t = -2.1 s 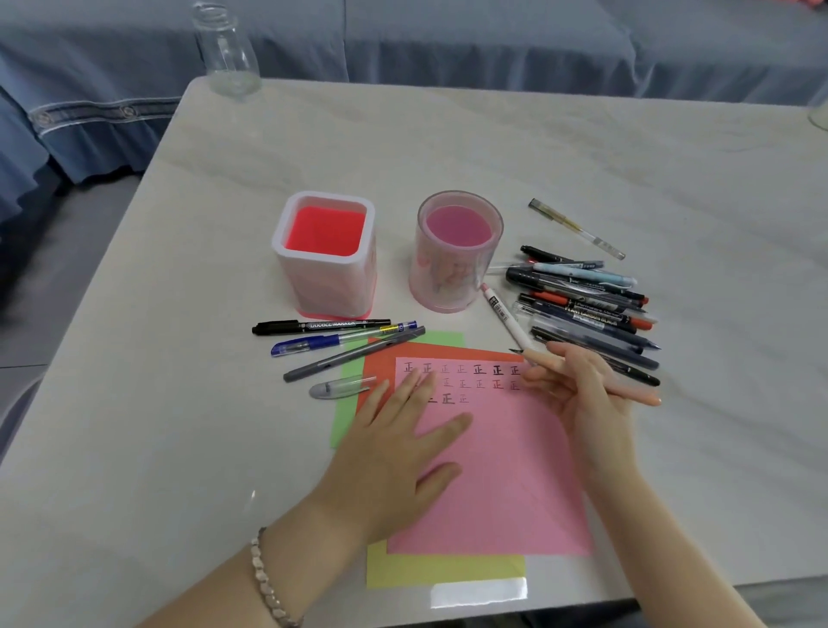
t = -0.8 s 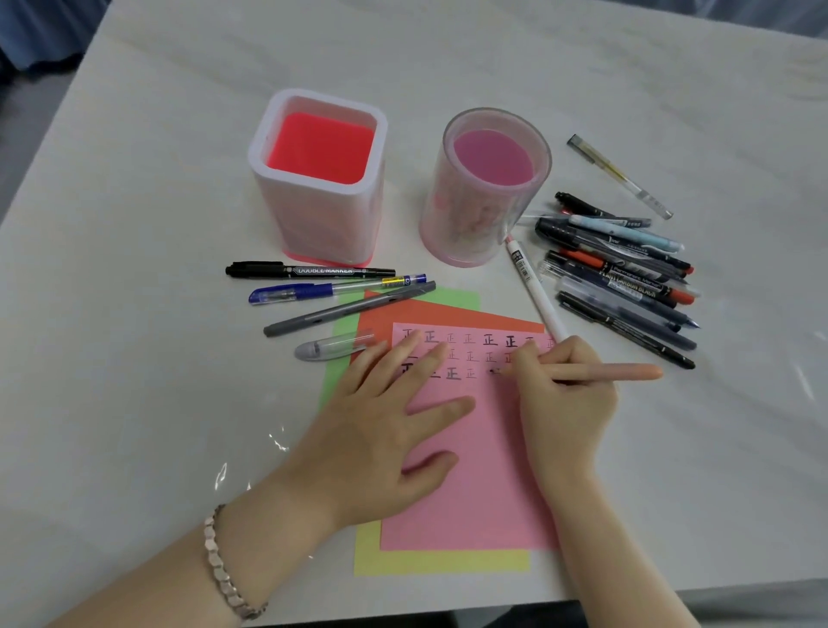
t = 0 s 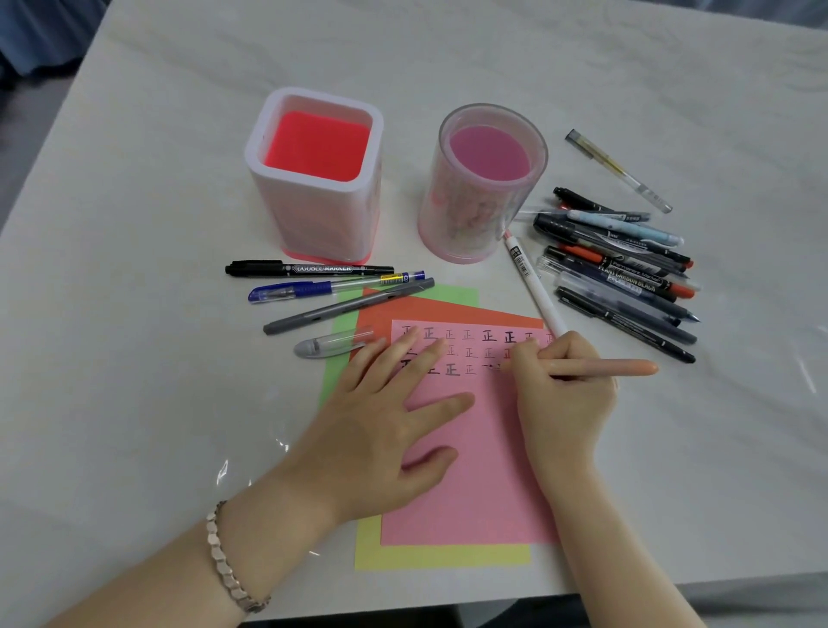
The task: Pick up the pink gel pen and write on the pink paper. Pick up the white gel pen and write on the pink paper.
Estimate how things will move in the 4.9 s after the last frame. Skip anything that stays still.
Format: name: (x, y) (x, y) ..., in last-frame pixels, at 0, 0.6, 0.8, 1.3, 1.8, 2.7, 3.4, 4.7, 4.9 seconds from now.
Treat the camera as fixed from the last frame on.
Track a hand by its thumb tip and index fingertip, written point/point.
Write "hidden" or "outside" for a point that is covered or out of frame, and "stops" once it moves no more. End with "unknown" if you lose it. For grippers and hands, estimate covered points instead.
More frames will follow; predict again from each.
pink gel pen: (580, 368) (578, 369) (575, 368) (579, 369) (609, 371) (698, 399) (667, 450) (321, 302) (321, 302)
rounded clear pen cap: (331, 344) (331, 344) (331, 344) (331, 344) (320, 345) (422, 384) (513, 442) (253, 315) (253, 315)
white gel pen: (534, 286) (534, 286) (534, 286) (534, 286) (534, 286) (534, 286) (534, 286) (609, 304) (663, 329)
left hand: (451, 445)/(464, 401) (451, 445)/(464, 401) (451, 444)/(464, 400) (452, 445)/(466, 400) (399, 378)/(406, 341) (467, 387)/(476, 366) (566, 446)/(570, 443) (444, 373)/(441, 328) (465, 409)/(451, 338)
right hand: (527, 346)/(540, 377) (528, 352)/(544, 379) (520, 350)/(536, 381) (527, 356)/(545, 384) (540, 317)/(545, 360) (615, 308)/(595, 369) (561, 375)/(583, 446) (601, 298)/(578, 288) (634, 292)/(645, 291)

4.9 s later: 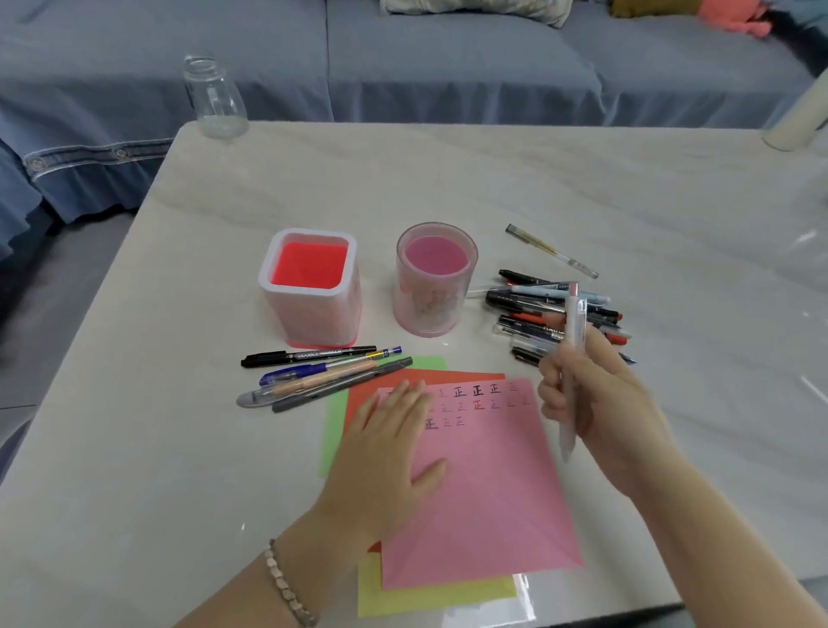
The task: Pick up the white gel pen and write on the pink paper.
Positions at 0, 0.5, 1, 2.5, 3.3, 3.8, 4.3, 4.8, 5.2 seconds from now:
white gel pen: (571, 369) (572, 380) (574, 373) (546, 399) (550, 399) (549, 400) (575, 405) (613, 394) (563, 427)
left hand: (444, 459)/(428, 399) (445, 456)/(426, 396) (441, 468)/(463, 446) stops
right hand: (550, 344)/(549, 342) (618, 289)/(609, 364) (538, 340)/(528, 356) (485, 388)/(501, 414) (489, 394)/(504, 415) (486, 395)/(499, 414) (502, 375)/(515, 401) (575, 348)/(563, 354) (578, 345)/(581, 392)

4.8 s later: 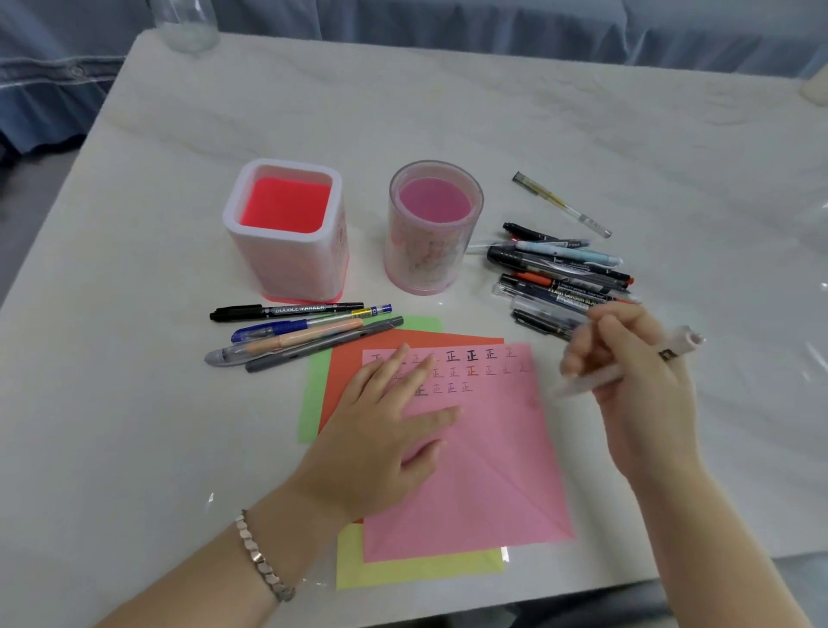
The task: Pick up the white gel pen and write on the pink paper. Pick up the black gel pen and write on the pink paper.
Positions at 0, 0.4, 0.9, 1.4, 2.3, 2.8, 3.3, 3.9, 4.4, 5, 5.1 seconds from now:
white gel pen: (631, 366) (569, 401) (439, 358) (330, 322) (296, 318) stops
slim black gel pen: (546, 326) (546, 326) (546, 326) (568, 342) (509, 361) (531, 395) (600, 399) (580, 365) (545, 373) stops
slim black pen cap: (532, 321) (532, 321) (532, 321) (528, 327) (452, 383) (444, 431) (382, 401) (326, 375) stops
left hand: (436, 439)/(456, 416) (436, 440)/(457, 417) (452, 409)/(486, 356) (283, 330)/(285, 329) (447, 389)/(467, 379) (483, 425)/(484, 427) (359, 372)/(361, 351) (457, 443)/(472, 402) stops
right hand: (589, 314)/(577, 320) (593, 310)/(594, 363) (456, 428)/(465, 404) (565, 343)/(554, 324) (474, 357)/(494, 368) (478, 357)/(498, 409) (559, 361)/(525, 365) (521, 323)/(530, 376) (498, 350)/(510, 387) stops

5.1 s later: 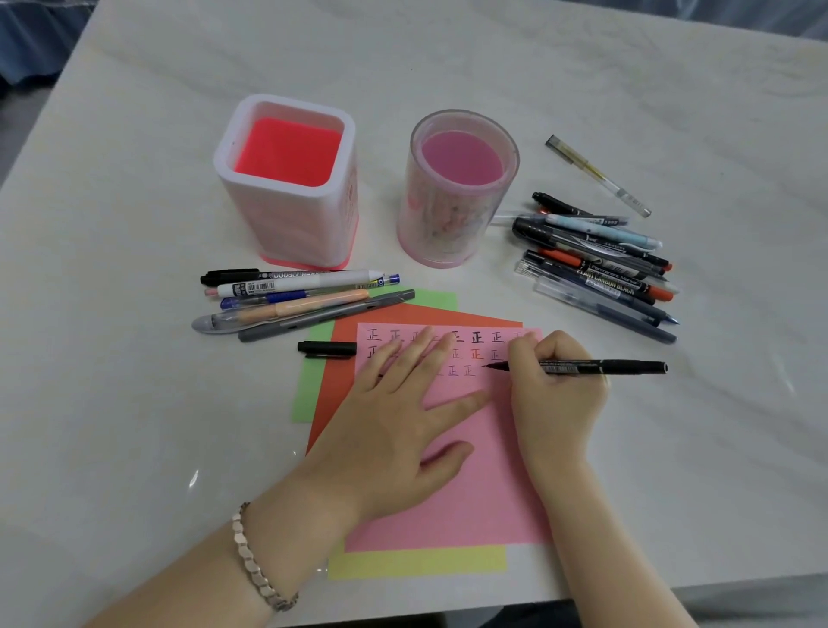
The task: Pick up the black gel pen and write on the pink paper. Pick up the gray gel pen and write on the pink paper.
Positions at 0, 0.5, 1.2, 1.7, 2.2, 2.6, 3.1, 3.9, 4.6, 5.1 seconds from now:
slim black gel pen: (577, 366) (576, 367) (573, 366) (606, 375) (611, 393) (608, 389) (582, 420) (380, 315) (304, 293) (304, 293)
slim black pen cap: (327, 348) (327, 348) (327, 348) (327, 348) (335, 350) (414, 393) (460, 427) (325, 328) (243, 302) (243, 302)
dark gray gel pen: (607, 313) (607, 313) (607, 313) (607, 313) (607, 313) (607, 313) (607, 313) (602, 309) (549, 370) (582, 386)
left hand: (467, 436)/(484, 392) (465, 435)/(483, 391) (466, 435)/(485, 391) (458, 421)/(478, 388) (345, 355)/(339, 355) (446, 393)/(454, 387) (500, 423)/(505, 431) (352, 322)/(351, 319) (476, 368)/(459, 352) (508, 414)/(519, 424)
right hand: (524, 337)/(531, 378) (518, 343)/(531, 379) (512, 344)/(526, 380) (547, 326)/(547, 369) (598, 339)/(544, 370) (592, 332)/(559, 383) (549, 351)/(525, 430) (597, 318)/(581, 288) (477, 369)/(454, 354) (481, 337)/(519, 402)

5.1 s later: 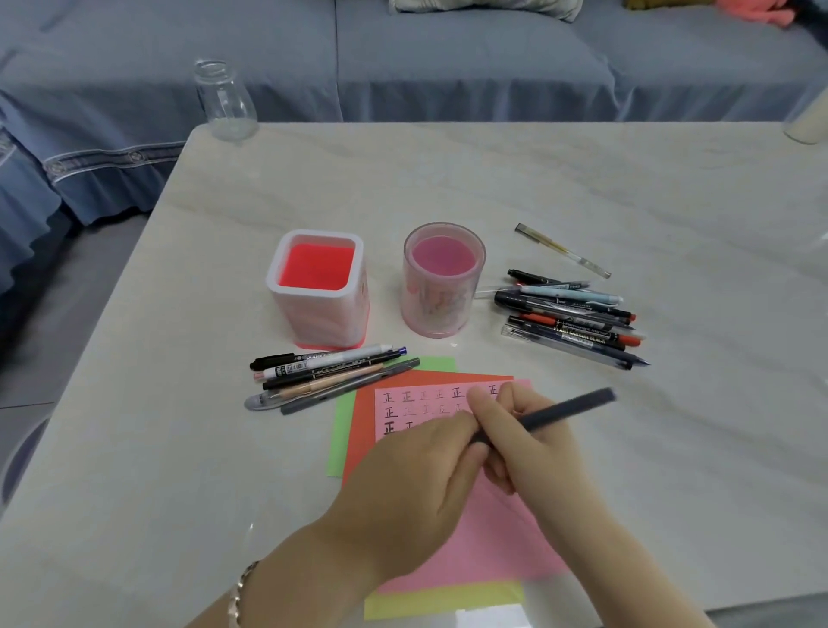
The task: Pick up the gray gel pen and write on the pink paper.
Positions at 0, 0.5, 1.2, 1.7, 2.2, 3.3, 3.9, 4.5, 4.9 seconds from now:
dark gray gel pen: (543, 417) (596, 415) (615, 407) (568, 407) (564, 406) (567, 407) (562, 407) (578, 408) (547, 412)
left hand: (489, 443)/(503, 453) (411, 405)/(422, 392) (484, 476)/(498, 443) (486, 476)/(501, 442) (487, 474)/(501, 442) (486, 474)/(503, 440) (487, 474)/(501, 441) (477, 457)/(487, 430) (337, 411)/(333, 413)
right hand: (466, 388)/(500, 435) (531, 382)/(559, 419) (556, 363)/(562, 394) (525, 385)/(541, 418) (520, 387)/(532, 419) (523, 394)/(539, 421) (519, 396)/(532, 422) (535, 375)/(544, 411) (485, 385)/(507, 413)

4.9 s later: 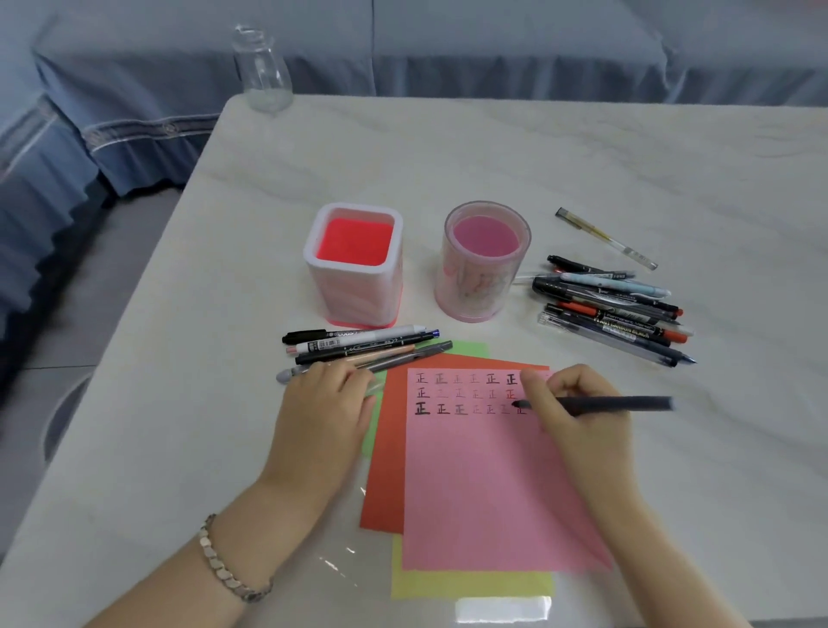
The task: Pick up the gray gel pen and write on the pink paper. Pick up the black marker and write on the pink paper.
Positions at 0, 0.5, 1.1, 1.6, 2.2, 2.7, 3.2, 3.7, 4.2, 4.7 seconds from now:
dark gray gel pen: (594, 404) (582, 383) (603, 408) (618, 396) (375, 332) (367, 327) stops
frosted translucent pen cap: (371, 386) (430, 395) (517, 420) (551, 409) (407, 366) (316, 339) stops
thick black marker: (595, 299) (595, 299) (595, 299) (595, 299) (590, 310) (533, 398) (575, 391) (602, 404) (677, 407) (676, 392)
thick black marker cap: (549, 286) (549, 286) (549, 286) (549, 286) (543, 299) (465, 386) (496, 428) (478, 445) (419, 415) (378, 395)
left hand: (369, 389)/(364, 391) (449, 390)/(460, 385) (524, 426)/(533, 418) (550, 406)/(556, 422) (345, 349)/(346, 345) (488, 389)/(479, 358) (534, 408)/(540, 432) (544, 441)/(530, 425) (434, 405)/(439, 363) (529, 466)/(539, 423)
right hand: (524, 372)/(547, 403) (596, 338)/(518, 376) (574, 348)/(556, 412) (568, 368)/(571, 404) (615, 325)/(600, 303) (526, 407)/(504, 362) (502, 385)/(545, 422) (532, 388)/(562, 421) (625, 366)/(609, 376) (620, 355)/(620, 397)

